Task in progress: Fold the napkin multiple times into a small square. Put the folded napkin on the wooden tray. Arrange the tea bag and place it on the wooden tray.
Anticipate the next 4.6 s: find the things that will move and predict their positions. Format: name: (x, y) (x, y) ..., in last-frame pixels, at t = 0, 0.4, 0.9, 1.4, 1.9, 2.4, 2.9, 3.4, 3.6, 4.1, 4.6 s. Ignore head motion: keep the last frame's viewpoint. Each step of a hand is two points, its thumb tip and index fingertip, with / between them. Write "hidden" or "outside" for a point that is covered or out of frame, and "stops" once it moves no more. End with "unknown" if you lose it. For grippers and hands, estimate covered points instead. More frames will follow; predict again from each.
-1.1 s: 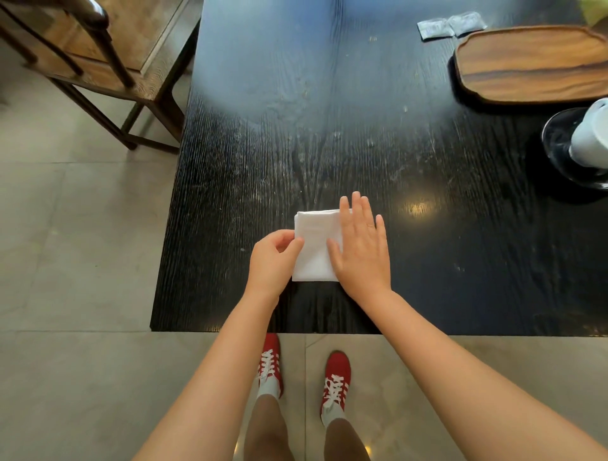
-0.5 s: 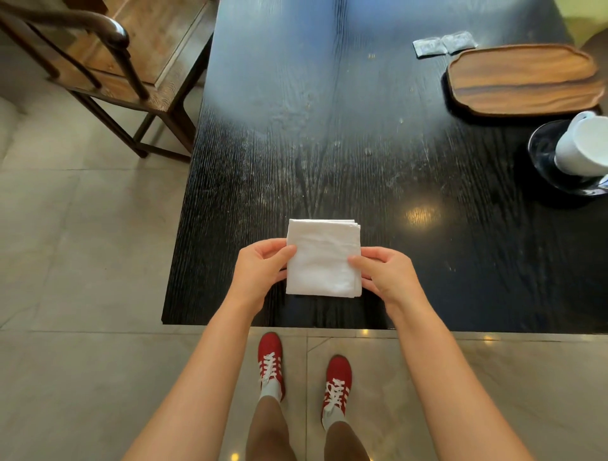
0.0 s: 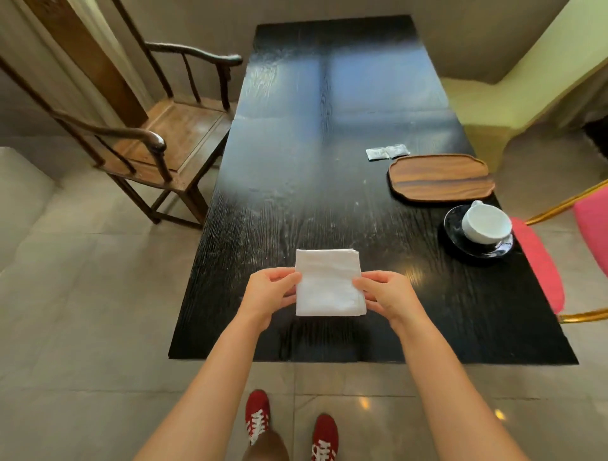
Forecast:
white folded napkin: (330, 282) (359, 245) (383, 202) (424, 193) (446, 159) (433, 170) stops
silver tea bag packet: (397, 151) (397, 151) (397, 151) (397, 151) (397, 151) (397, 151) (397, 151) (397, 151) (397, 151) (397, 145) (383, 150)
left hand: (300, 273)/(303, 266) (329, 241)/(332, 229) (357, 196)/(361, 189) (399, 189)/(395, 182) (422, 159)/(424, 153) (412, 176)/(413, 155) (421, 178)/(415, 154) (393, 144)/(391, 142) (379, 139)/(374, 131) (370, 150)/(367, 146) (379, 148)/(379, 144)
right hand: (354, 281)/(353, 275) (385, 243)/(383, 239) (410, 205)/(407, 198) (447, 194)/(446, 185) (463, 157)/(466, 152) (450, 167)/(447, 150) (449, 170)/(447, 151) (434, 138)/(433, 131) (413, 133)/(418, 133) (401, 142)/(403, 138) (385, 145)/(385, 141)

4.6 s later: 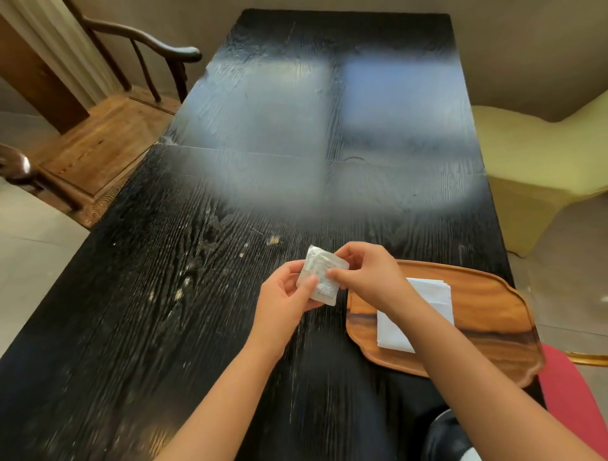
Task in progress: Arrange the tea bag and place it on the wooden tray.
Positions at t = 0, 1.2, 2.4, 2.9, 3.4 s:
silver tea bag packet: (317, 276) (395, 326) (490, 324) stops
silver tea bag packet: (325, 274) (399, 319) (496, 322) stops
left hand: (314, 275)/(319, 265) (385, 317)/(399, 304) (538, 378)/(521, 325) (530, 382)/(508, 328) (518, 375)/(507, 348)
right hand: (327, 271)/(329, 261) (402, 298)/(396, 295) (491, 312)/(496, 315) (490, 309)/(489, 310) (499, 310)/(495, 306)

